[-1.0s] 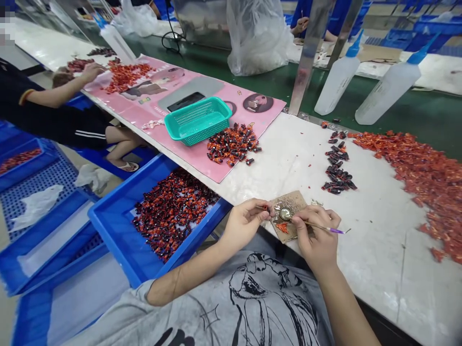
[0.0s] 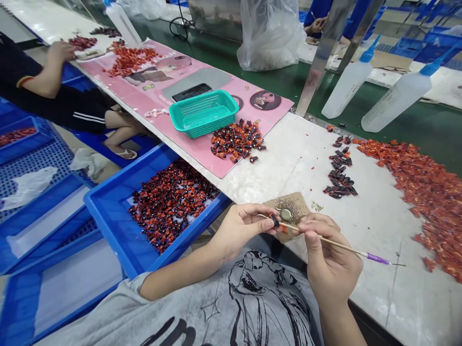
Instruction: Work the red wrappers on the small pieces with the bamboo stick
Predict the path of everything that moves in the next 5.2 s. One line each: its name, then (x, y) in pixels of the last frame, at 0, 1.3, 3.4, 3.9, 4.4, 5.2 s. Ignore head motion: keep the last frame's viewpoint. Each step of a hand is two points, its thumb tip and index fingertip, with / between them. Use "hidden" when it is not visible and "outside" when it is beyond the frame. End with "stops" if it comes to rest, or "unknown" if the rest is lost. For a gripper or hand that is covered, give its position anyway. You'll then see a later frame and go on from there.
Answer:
bamboo stick with purple band: (337, 244) (343, 253) hidden (348, 241) outside (343, 272)
small dark plastic piece: (275, 222) (284, 236) hidden (288, 214) (310, 233) (307, 243)
small red wrapper shell: hidden hidden hidden (310, 218) (364, 253) (312, 244)
left hand: (281, 222)/(277, 215) (289, 239)/(288, 229) (325, 233)/(333, 216) (284, 208)/(297, 204) (312, 234)/(316, 221) (323, 238)/(313, 248)
right hand: (303, 226)/(299, 229) (316, 237)/(306, 238) unknown

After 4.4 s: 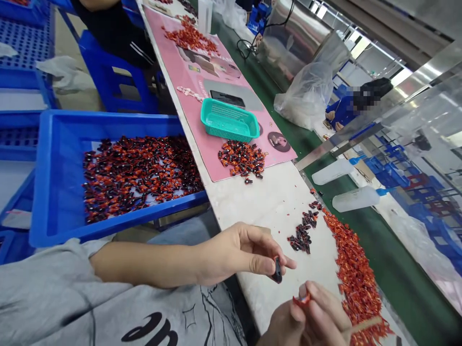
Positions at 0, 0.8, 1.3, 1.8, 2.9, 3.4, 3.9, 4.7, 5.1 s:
bamboo stick with purple band: (357, 328) (279, 312) (275, 297) (299, 298) (295, 316) (294, 288) (294, 262) (275, 274) (272, 277)
small dark plastic piece: (278, 270) (264, 276) (263, 265) (245, 183) hidden hidden hidden hidden hidden
small red wrapper shell: (302, 300) (267, 279) (265, 266) (246, 185) hidden hidden hidden hidden hidden
left hand: (282, 271)/(283, 262) (280, 277)/(267, 282) (275, 269)/(264, 263) (247, 188)/(248, 191) (289, 242)/(292, 239) (284, 226)/(284, 226) (248, 238)/(254, 233) (240, 237)/(242, 230) (238, 236)/(243, 234)
right hand: (290, 293)/(302, 294) (262, 276)/(263, 274) (258, 270)/(263, 263) (284, 280)/(287, 268) (291, 288)/(303, 278) unknown

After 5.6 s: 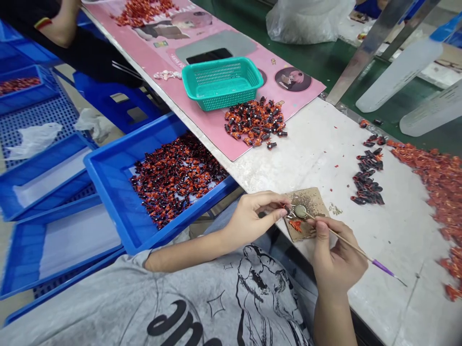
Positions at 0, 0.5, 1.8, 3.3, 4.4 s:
bamboo stick with purple band: (354, 249) (378, 264) (376, 293) outside (352, 285)
small dark plastic piece: (286, 210) (299, 221) (299, 238) (303, 225) (315, 243)
left hand: (290, 212)/(292, 205) (306, 223)/(303, 210) (305, 242)/(310, 229) (314, 229)/(307, 219) (328, 254)/(320, 237)
right hand: (316, 221)/(313, 219) (330, 231)/(326, 231) (328, 254)/(324, 253) (429, 205)/(439, 204) (304, 252)/(321, 241)

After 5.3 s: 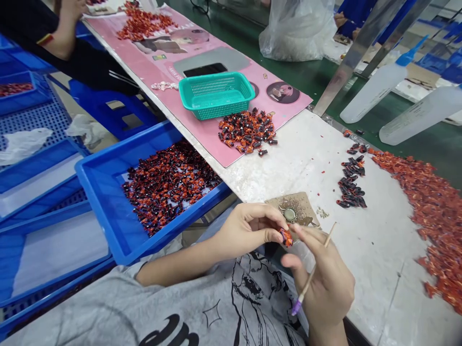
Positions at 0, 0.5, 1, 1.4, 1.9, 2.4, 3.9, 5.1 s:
bamboo stick with purple band: (314, 270) (360, 273) (362, 266) (353, 282) (357, 289) (359, 291) (339, 301) (337, 303)
small dark plastic piece: (284, 236) (260, 165) (254, 156) (254, 156) (254, 156) (254, 156) hidden hidden
small red wrapper shell: (287, 237) (262, 165) (254, 157) (254, 157) (254, 157) (254, 157) hidden hidden
small dark plastic piece: hidden hidden hidden hidden hidden (297, 186) (303, 282) (308, 290)
small red wrapper shell: hidden hidden hidden hidden hidden hidden (307, 279) (309, 288)
left hand: (294, 238)/(286, 234) (259, 169)/(261, 168) (241, 155)/(249, 151) (304, 175)/(310, 174) (348, 207)/(348, 211) (300, 186)/(307, 186) (305, 279)/(296, 285) (310, 285)/(279, 294)
right hand: (286, 250)/(294, 231) (349, 254)/(342, 234) (349, 256)/(337, 238) (341, 259)/(335, 243) (342, 261)/(338, 247) (360, 277)/(339, 237) (295, 282)/(300, 267) (301, 285)/(302, 278)

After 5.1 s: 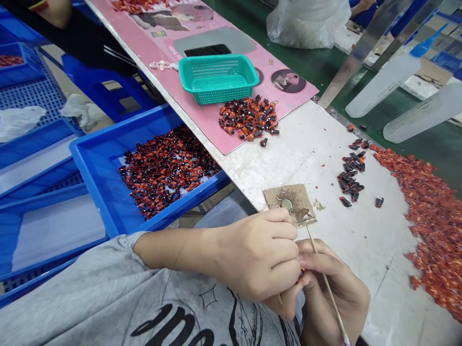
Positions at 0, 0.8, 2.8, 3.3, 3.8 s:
bamboo stick with purple band: (328, 286) (330, 293) hidden hidden (406, 308)
small dark plastic piece: (300, 274) hidden hidden hidden (345, 254)
small red wrapper shell: (302, 272) hidden hidden hidden (347, 250)
left hand: (303, 268)/(271, 276) (322, 282)/(292, 271) unknown

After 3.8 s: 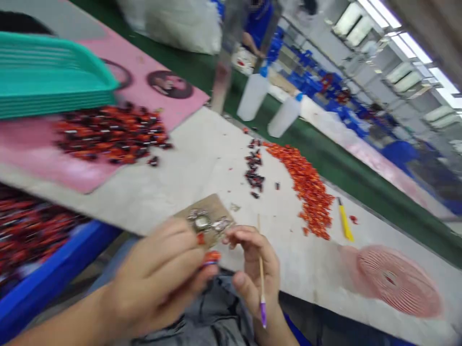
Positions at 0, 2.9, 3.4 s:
bamboo stick with purple band: (261, 274) (236, 226) (237, 239)
small dark plastic piece: (210, 262) hidden (55, 165)
small red wrapper shell: (212, 257) hidden (55, 165)
left hand: (207, 273)/(212, 277) (83, 184)/(108, 171) (108, 216)/(133, 214)
right hand: (236, 286)/(237, 241) (256, 232)/(236, 221) (213, 221)/(211, 223)

